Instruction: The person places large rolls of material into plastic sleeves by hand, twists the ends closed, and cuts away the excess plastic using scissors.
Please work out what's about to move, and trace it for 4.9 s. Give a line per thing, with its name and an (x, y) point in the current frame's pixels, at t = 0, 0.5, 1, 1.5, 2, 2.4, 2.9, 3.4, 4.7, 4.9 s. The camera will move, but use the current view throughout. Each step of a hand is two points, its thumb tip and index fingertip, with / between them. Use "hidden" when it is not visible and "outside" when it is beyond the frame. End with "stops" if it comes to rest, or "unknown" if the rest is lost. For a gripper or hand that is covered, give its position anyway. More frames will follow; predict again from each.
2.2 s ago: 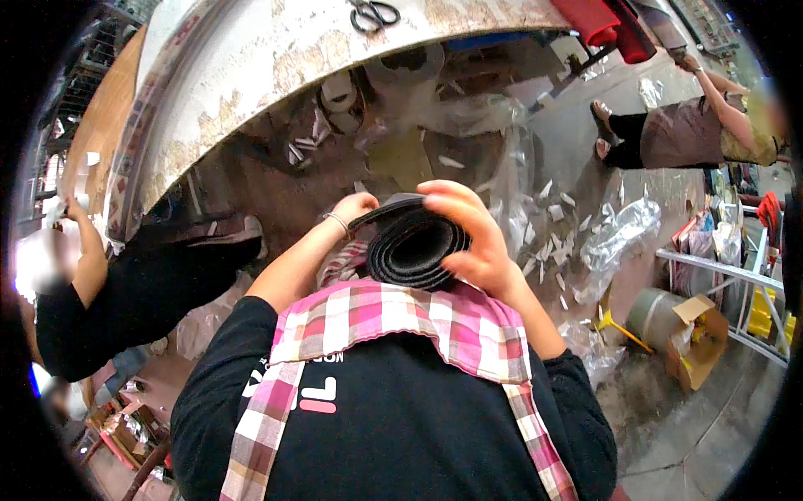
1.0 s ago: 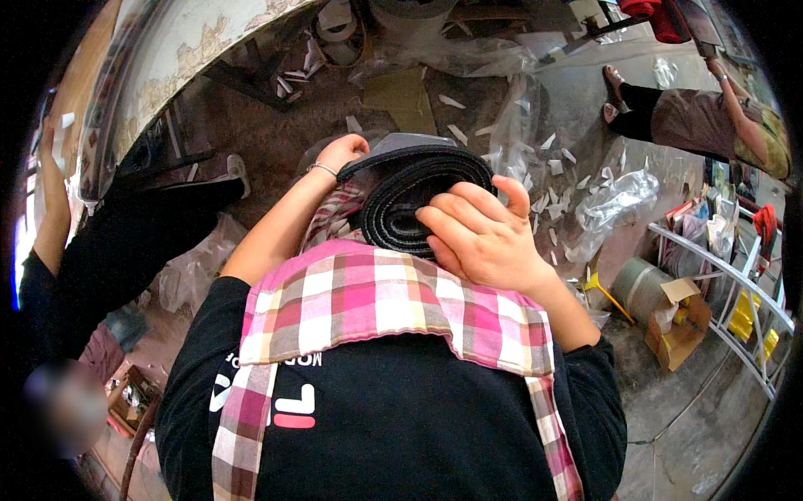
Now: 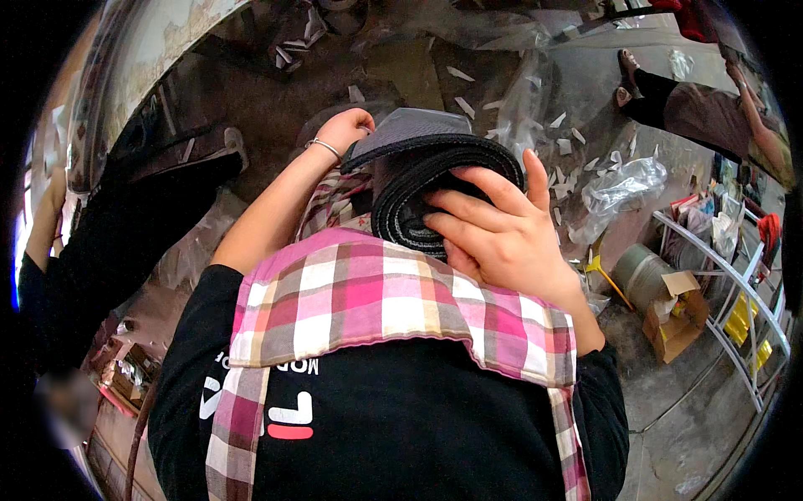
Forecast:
dark grey rolled mat with gold lettering: (427, 182) (426, 184) (431, 183) (440, 171) (477, 123) hidden hidden (407, 219) (278, 112) (285, 108)
clear plastic sleeve: (401, 119) (399, 121) (399, 121) (382, 113) (334, 99) (614, 58) hidden (372, 129) (320, 68) (328, 95)
left hand: (365, 134)/(368, 129) (364, 139)/(367, 132) (364, 139)/(369, 134) (364, 130)/(360, 126) (319, 75)/(330, 65) unknown
right hand: (454, 238)/(439, 221) (457, 247)/(426, 225) (455, 253)/(443, 234) (500, 160)/(513, 121) (519, 115)/(504, 113) unknown

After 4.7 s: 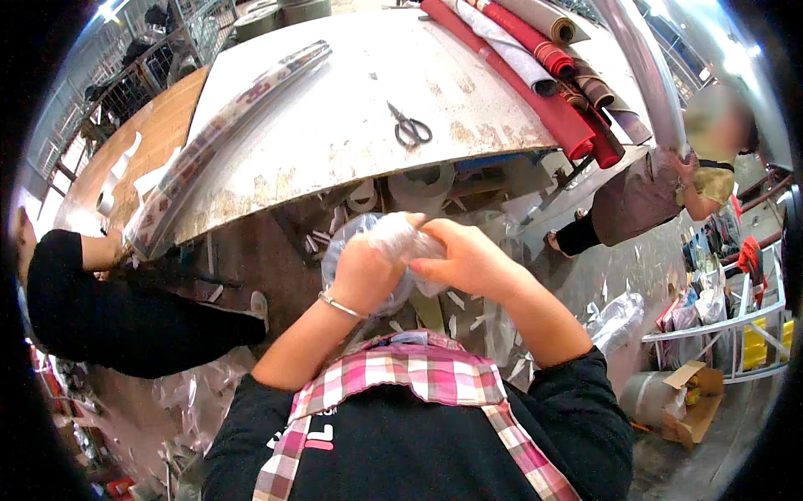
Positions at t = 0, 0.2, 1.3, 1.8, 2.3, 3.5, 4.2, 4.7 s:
dark grey rolled mat with gold lettering: (358, 269) (363, 268) (404, 310) (401, 304) (384, 291) (307, 242) (302, 114) (300, 61)
clear plastic sleeve: (383, 250) (386, 265) (400, 276) (402, 271) (389, 273) (295, 246) (305, 139) (304, 95)
black scissors: (408, 127) (408, 127) (408, 127) (408, 127) (408, 127) (408, 127) (417, 132) (430, 118)
left hand: (406, 255)/(419, 224) (402, 267)/(405, 264) (411, 280)/(413, 265) (406, 271)/(389, 225) (392, 254)/(396, 211) (313, 208)/(300, 173) (331, 271)/(336, 268) (319, 179)/(321, 178)
right hand: (417, 261)/(424, 239) (427, 243)/(419, 207) (415, 244)/(429, 240) (428, 267)/(421, 250) (415, 247)/(416, 216) (351, 281)/(330, 252) (414, 149)/(422, 139) (433, 147)/(437, 124)

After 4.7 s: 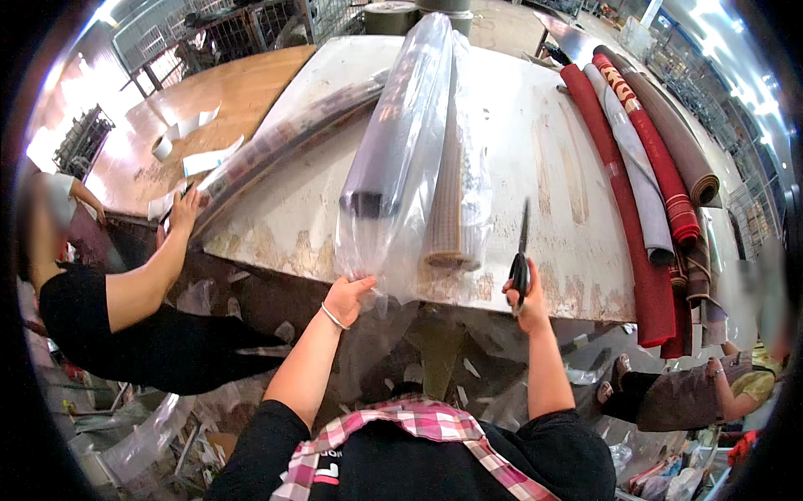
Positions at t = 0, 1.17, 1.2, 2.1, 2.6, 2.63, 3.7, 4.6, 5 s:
dark grey rolled mat with gold lettering: (399, 119) (372, 222) (372, 222) (369, 200) (377, 254) (384, 261) (386, 262) (385, 264) (385, 275)
clear plastic sleeve: (391, 163) (372, 290) (370, 290) (384, 227) (394, 267) (398, 272) (389, 275) (379, 280) (386, 295)
black scissors: (521, 261) (375, 423) (369, 420) (537, 269) stops
clear plastic sleeve: hidden (210, 420) (210, 419) (190, 426) stops
left hand: (369, 277)/(372, 273) (367, 434)/(365, 433) (369, 433)/(367, 432) (378, 412)/(378, 406) (401, 412)/(410, 413) (405, 415)/(413, 413) (363, 406)/(368, 394) (373, 400)/(375, 395) (363, 404)/(365, 398)
right hand: (508, 291)/(527, 260) (379, 439)/(370, 403) (369, 437)/(361, 402) (363, 373)/(357, 377) (430, 406)/(433, 402) (429, 406)/(432, 401) (369, 423)/(377, 417) (371, 429)/(386, 407) (375, 419)/(376, 417)

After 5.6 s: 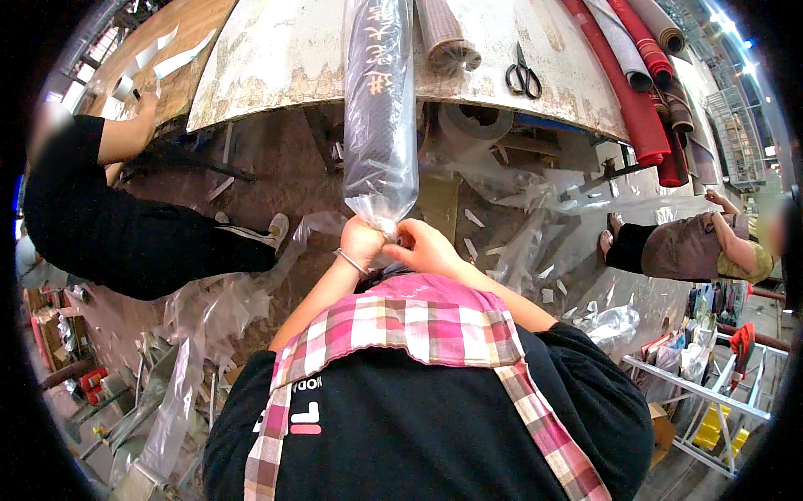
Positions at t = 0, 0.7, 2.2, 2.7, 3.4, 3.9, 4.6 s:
dark grey rolled mat with gold lettering: (379, 88) (386, 75) (245, 13) stops
clear plastic sleeve: (380, 119) (387, 107) (238, 20) stops
plastic-wrapped beige patterned mat roll: (443, 31) (443, 31) outside outside outside stops
pale lavender rolled mat: (621, 44) (621, 44) (621, 44) (613, 18) (453, 21) stops
clear plastic sleeve: (201, 344) (201, 344) hidden hidden (465, 61) (541, 18) (543, 146)
left hand: (389, 230)/(389, 216) (398, 224)/(403, 224) (368, 74)/(347, 75) (277, 78)/(279, 84) (437, 98)/(444, 101) (435, 57)/(426, 54) (477, 153)/(474, 139)
right hand: (389, 252)/(401, 236) (404, 243)/(417, 244) (400, 69)/(389, 53) (637, 72)/(628, 78) (463, 140)/(466, 136) (539, 114)/(530, 117) (517, 179)/(513, 183)

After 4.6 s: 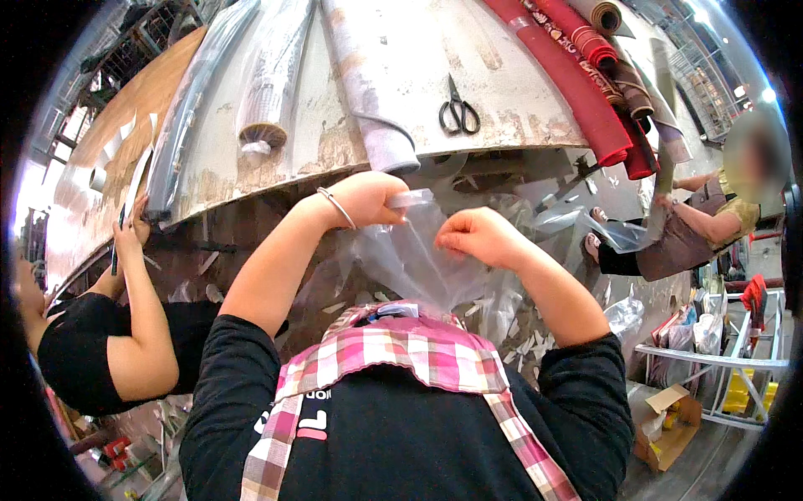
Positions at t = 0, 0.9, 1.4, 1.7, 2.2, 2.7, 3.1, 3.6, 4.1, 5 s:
pale lavender rolled mat: (368, 81) (368, 81) (368, 81) (368, 81) (368, 81) (359, 65) (363, 65) (404, 99) (360, 125) (308, 238)
clear plastic sleeve: (408, 250) (415, 244) (431, 195) (436, 201) (395, 200) (391, 177) (415, 180) (479, 276) (503, 224) (395, 226)
left hand: (401, 222)/(397, 208) (417, 246)/(409, 252) (357, 169)/(343, 152) (423, 236)/(417, 237) (353, 218)/(347, 214) (369, 183)/(375, 183) (378, 187)/(380, 185) (404, 144)/(426, 151) (446, 105)/(468, 81) (357, 241)/(353, 237)
right hand: (442, 241)/(441, 243) (421, 258)/(437, 261) (477, 204)/(483, 213) (475, 205)/(477, 204) (432, 194)/(431, 195) (413, 141)/(413, 142) (435, 159)/(430, 154) (486, 282)/(480, 269) (514, 244)/(512, 236) (438, 253)/(431, 271)

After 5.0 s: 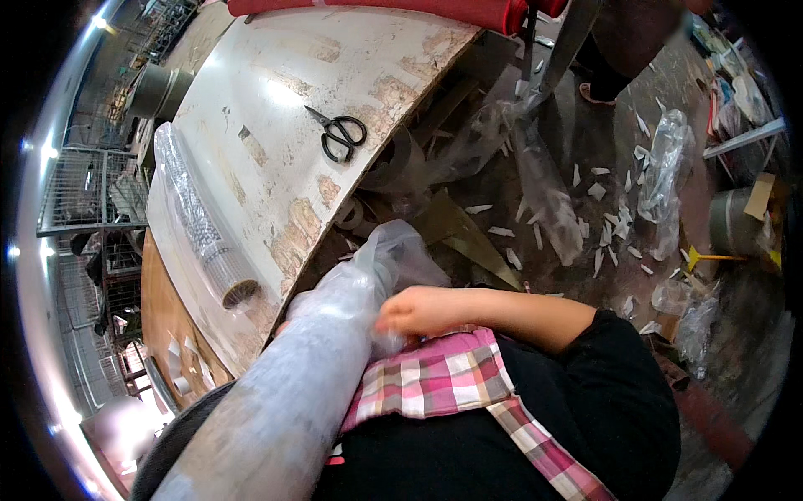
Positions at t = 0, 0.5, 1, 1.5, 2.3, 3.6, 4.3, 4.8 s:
pale lavender rolled mat: (282, 395) (297, 398) (198, 359) (312, 353) (314, 425) (360, 420) (356, 418) (387, 386)
clear plastic sleeve: (376, 276) (362, 293) (308, 323) (356, 346) (262, 428) (361, 343) (368, 354) (383, 325)
left hand: (351, 321)/(349, 317) (324, 292)/(326, 288) (273, 297)/(282, 289) (260, 313)/(271, 311) (179, 391)/(208, 406) (384, 383)/(384, 369) (384, 362)/(386, 344) (383, 338)/(363, 330)
right hand: (378, 328)/(393, 336) (369, 290)/(378, 304) (329, 307)/(356, 328) (354, 312)/(379, 333) (185, 393)/(238, 407) (372, 295)/(356, 295) (387, 346)/(345, 325) (387, 309)/(382, 291)

